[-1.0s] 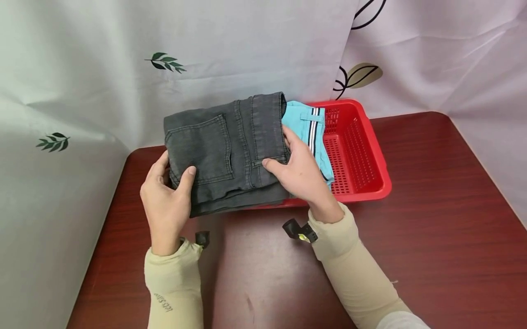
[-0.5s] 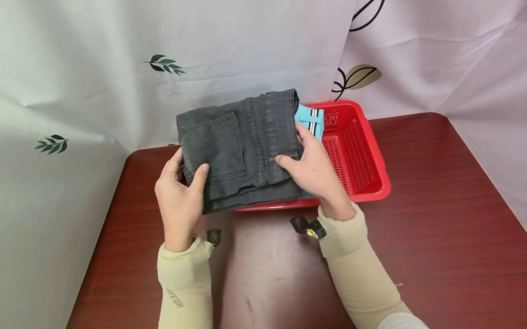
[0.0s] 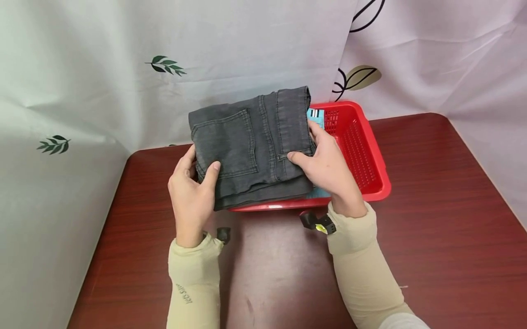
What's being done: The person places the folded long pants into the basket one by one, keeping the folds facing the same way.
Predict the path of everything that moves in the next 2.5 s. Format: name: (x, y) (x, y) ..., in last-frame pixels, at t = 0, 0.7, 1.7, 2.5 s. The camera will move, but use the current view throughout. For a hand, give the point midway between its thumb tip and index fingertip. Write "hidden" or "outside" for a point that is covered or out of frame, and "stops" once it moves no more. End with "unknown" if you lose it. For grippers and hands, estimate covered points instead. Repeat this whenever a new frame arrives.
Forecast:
folded dark gray jeans: (252, 146) (271, 142) (278, 147) hidden
left hand: (202, 151) (220, 145) (229, 148) unknown
right hand: (289, 134) (308, 130) (313, 134) unknown

